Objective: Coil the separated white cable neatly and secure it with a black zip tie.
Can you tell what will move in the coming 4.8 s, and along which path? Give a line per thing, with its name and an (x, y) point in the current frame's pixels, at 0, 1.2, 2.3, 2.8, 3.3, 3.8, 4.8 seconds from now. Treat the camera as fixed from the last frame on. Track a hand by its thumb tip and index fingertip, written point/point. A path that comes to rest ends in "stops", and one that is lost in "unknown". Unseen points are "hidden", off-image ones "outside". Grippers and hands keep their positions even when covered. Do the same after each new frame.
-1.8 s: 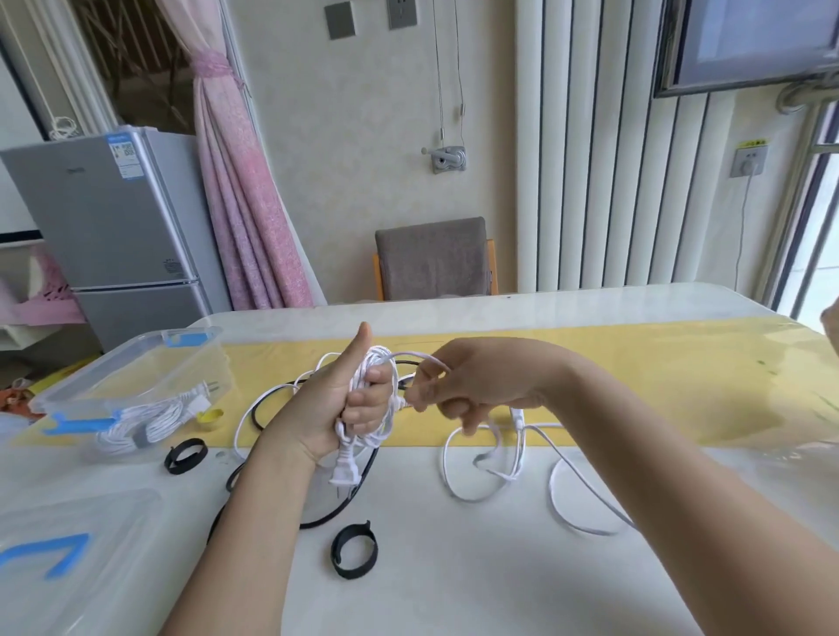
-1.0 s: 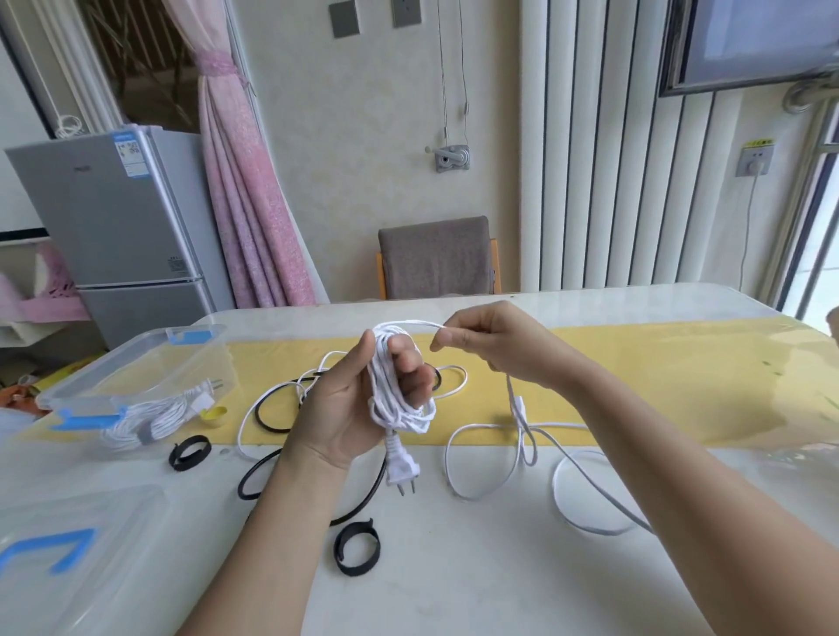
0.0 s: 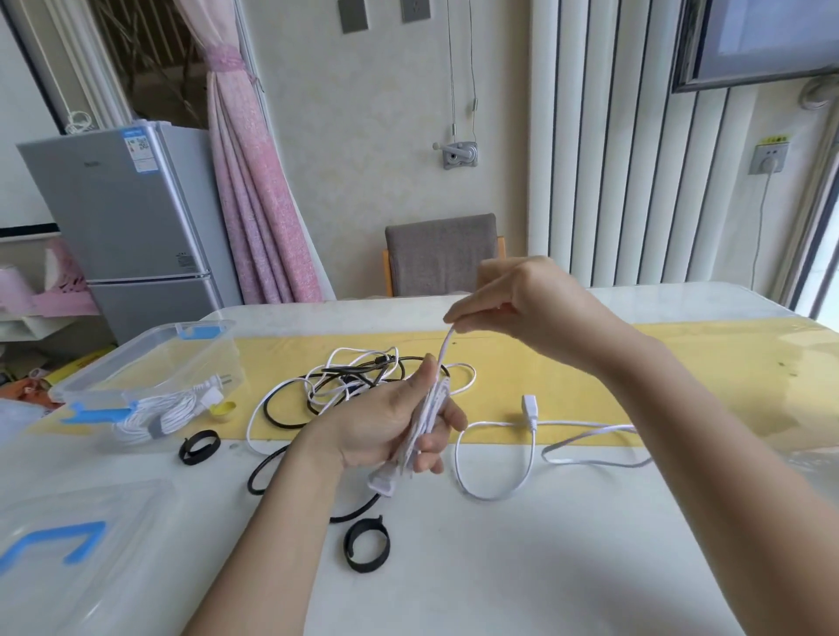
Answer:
white extension cable: (425, 413) (364, 342) (357, 346) (375, 338) (450, 395) (443, 452) (340, 332)
left hand: (446, 361)/(464, 431) (326, 288)/(349, 323) (341, 289)/(386, 320) (411, 316)/(434, 338) (456, 337)/(456, 392) (487, 400)/(511, 452) (385, 319)/(368, 358)
right hand: (454, 325)/(443, 315) (407, 337)/(409, 347) (429, 369)/(433, 353) (416, 329)/(401, 342) (439, 293)/(442, 304) (496, 236)/(498, 227) (409, 316)/(434, 349)

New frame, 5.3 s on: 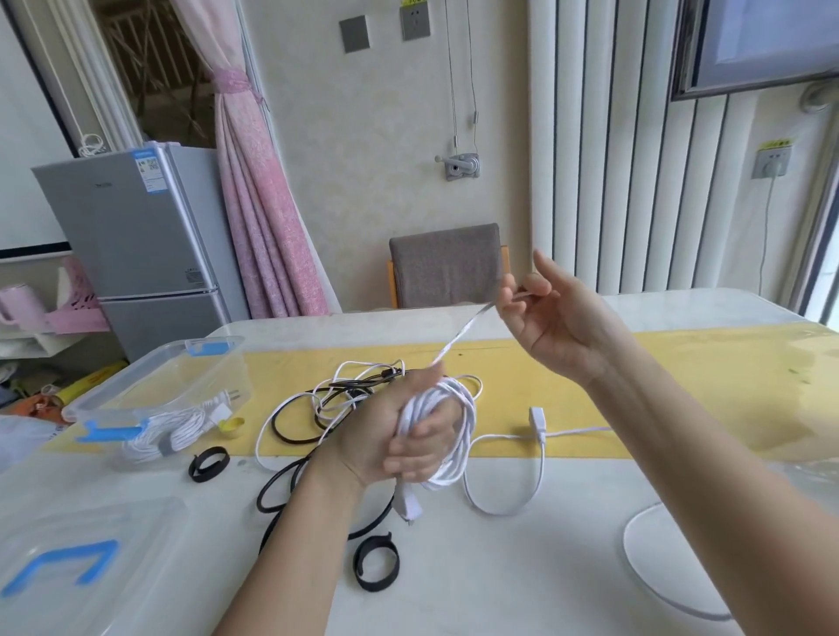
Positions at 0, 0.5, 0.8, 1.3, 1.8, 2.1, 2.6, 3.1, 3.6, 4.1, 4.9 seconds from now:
white extension cable: (439, 426) (359, 375) (369, 400) (426, 412) (392, 372) (336, 369) (434, 412) (420, 393) (322, 392) (394, 419) (347, 377)
left hand: (449, 356)/(436, 428) (299, 310)/(324, 336) (329, 316)/(351, 351) (416, 336)/(456, 424) (352, 317)/(353, 354) (275, 333)/(315, 335) (438, 356)/(459, 413) (396, 339)/(389, 377) (273, 325)/(315, 339) (404, 343)/(417, 408) (312, 322)/(323, 355)
right hand: (530, 251)/(546, 293) (436, 348)/(467, 388) (383, 391)/(427, 434) (449, 299)/(475, 336) (533, 300)/(547, 320) (439, 383)/(471, 403) (425, 334)/(464, 368) (520, 301)/(521, 304) (385, 387)/(387, 406) (430, 313)/(437, 333) (470, 335)/(468, 327)

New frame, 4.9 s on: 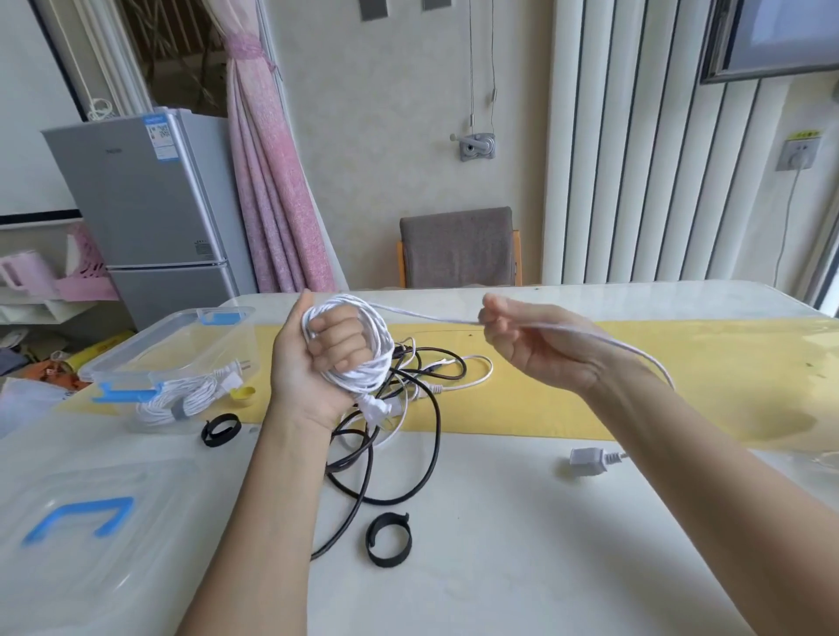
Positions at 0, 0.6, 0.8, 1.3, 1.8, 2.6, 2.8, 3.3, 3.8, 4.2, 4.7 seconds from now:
white extension cable: (364, 348) (361, 327) (436, 398) (433, 399) (380, 356) (412, 352) (427, 355) (435, 402) (423, 366) (330, 348) (363, 347)
black cable tie strap: (388, 539) (388, 539) (388, 539) (388, 539) (388, 539) (388, 539) (388, 539) (388, 539) (388, 539) (388, 539) (378, 474)
left hand: (329, 292)/(342, 324) (403, 302)/(399, 360) (449, 331)/(452, 403) (449, 327)/(431, 395) (332, 288)/(350, 325) (411, 300)/(435, 334) (393, 295)/(471, 335) (468, 401)/(475, 401) (427, 342)/(431, 351) (318, 308)/(319, 328) (355, 309)/(356, 328)
right hand: (491, 310)/(487, 302) (445, 382)/(440, 379) (491, 297)/(477, 281) (563, 272)/(576, 237) (457, 385)/(449, 398) (411, 378)/(433, 347) (397, 374)/(433, 337) (403, 339)/(430, 336) (426, 331)/(414, 358) (388, 487)/(390, 480) (369, 495)/(390, 492)

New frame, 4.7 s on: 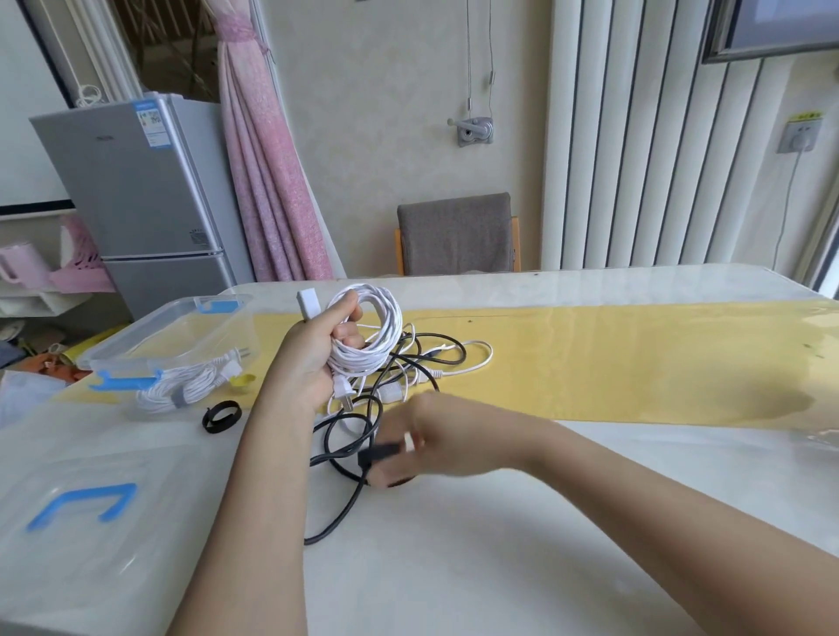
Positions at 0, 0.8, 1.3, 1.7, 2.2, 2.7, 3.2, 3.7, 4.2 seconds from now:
white extension cable: (363, 332) (428, 351) (422, 339) (428, 336) (437, 341) (436, 336) (424, 335) (434, 329) (422, 334)
black cable tie strap: (380, 456) (432, 345) (439, 344) (443, 350) (449, 348) (449, 349) (469, 320) (458, 311) (469, 304)
left hand: (354, 294)/(356, 313) (428, 300)/(433, 334) (424, 301)/(418, 343) (429, 294)/(427, 336) (439, 301)/(444, 326) (437, 300)/(441, 328) (424, 296)/(430, 337) (435, 296)/(442, 328) (418, 301)/(444, 318)
right hand: (371, 477)/(392, 474) (454, 346)/(435, 358) (457, 341)/(460, 352) (454, 366)/(471, 360) (473, 343)/(470, 341) (463, 350)/(482, 346) (444, 319)/(462, 294) (445, 320)/(477, 317) (432, 320)/(438, 301)

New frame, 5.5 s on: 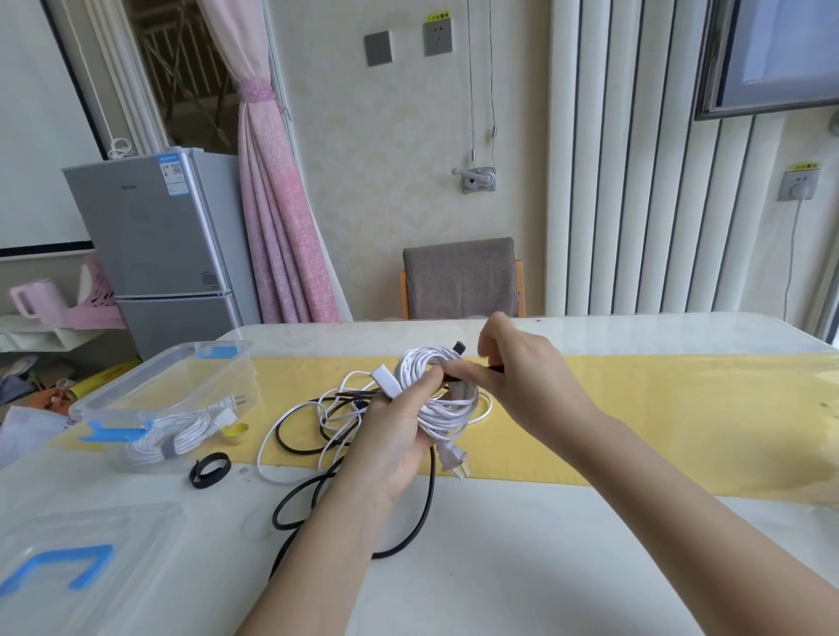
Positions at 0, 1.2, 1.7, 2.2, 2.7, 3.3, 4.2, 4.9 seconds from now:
white extension cable: (438, 393) (411, 387) (405, 383) (433, 378) (457, 380) (450, 414) (438, 356) (429, 370)
black cable tie strap: (469, 371) (422, 353) (431, 348) (460, 350) (439, 391) (443, 421) (429, 374) (443, 344)
left hand: (442, 372)/(454, 369) (412, 361)/(416, 382) (405, 356)/(419, 377) (440, 356)/(458, 385) (438, 392)/(440, 380) (468, 417)/(472, 402) (435, 387)/(437, 390) (441, 376)/(445, 378)
right hand: (443, 362)/(486, 356) (438, 396)/(424, 406) (402, 402)/(421, 417) (427, 399)/(453, 416) (449, 370)/(472, 401) (442, 436)/(462, 429) (445, 394)/(449, 381) (418, 400)/(431, 411)

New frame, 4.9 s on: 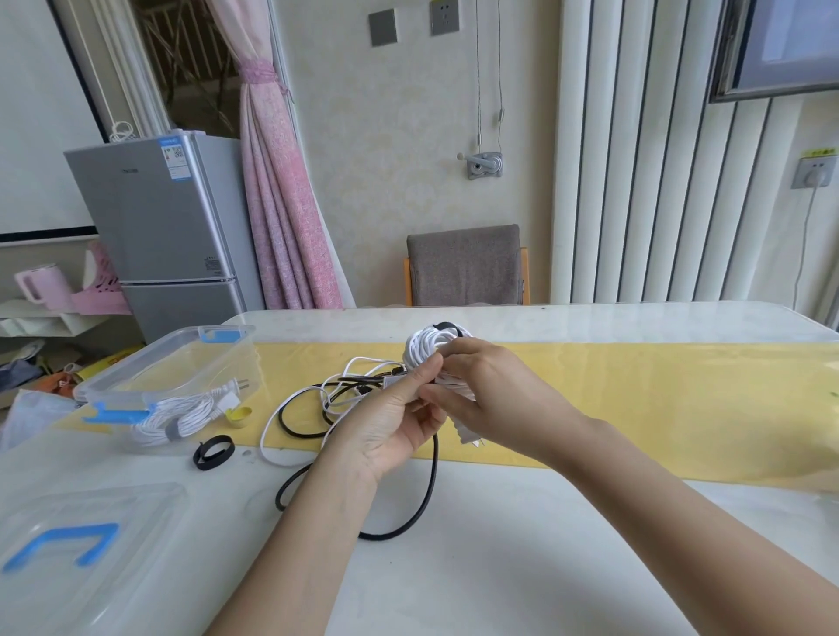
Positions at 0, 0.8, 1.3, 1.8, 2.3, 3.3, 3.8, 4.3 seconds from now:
white extension cable: (433, 354) (453, 338) (449, 339) (455, 340) (443, 335) (447, 339) (440, 330) (421, 317)
black cable tie strap: (447, 328) (442, 361) (467, 342) (479, 347) (461, 353) (446, 373) (459, 341) (443, 330)
left hand: (445, 360)/(449, 363) (454, 365)/(465, 368) (448, 355)/(464, 351) (453, 364)/(464, 356) (449, 358)/(450, 366) (446, 370)/(452, 366) (431, 356)/(452, 349) (425, 354)/(430, 331)
right hand: (421, 384)/(435, 395) (448, 347)/(460, 361) (465, 348)/(444, 343) (466, 353)/(480, 361) (455, 342)/(469, 357) (445, 390)/(447, 378) (438, 358)/(446, 343) (430, 339)/(434, 332)

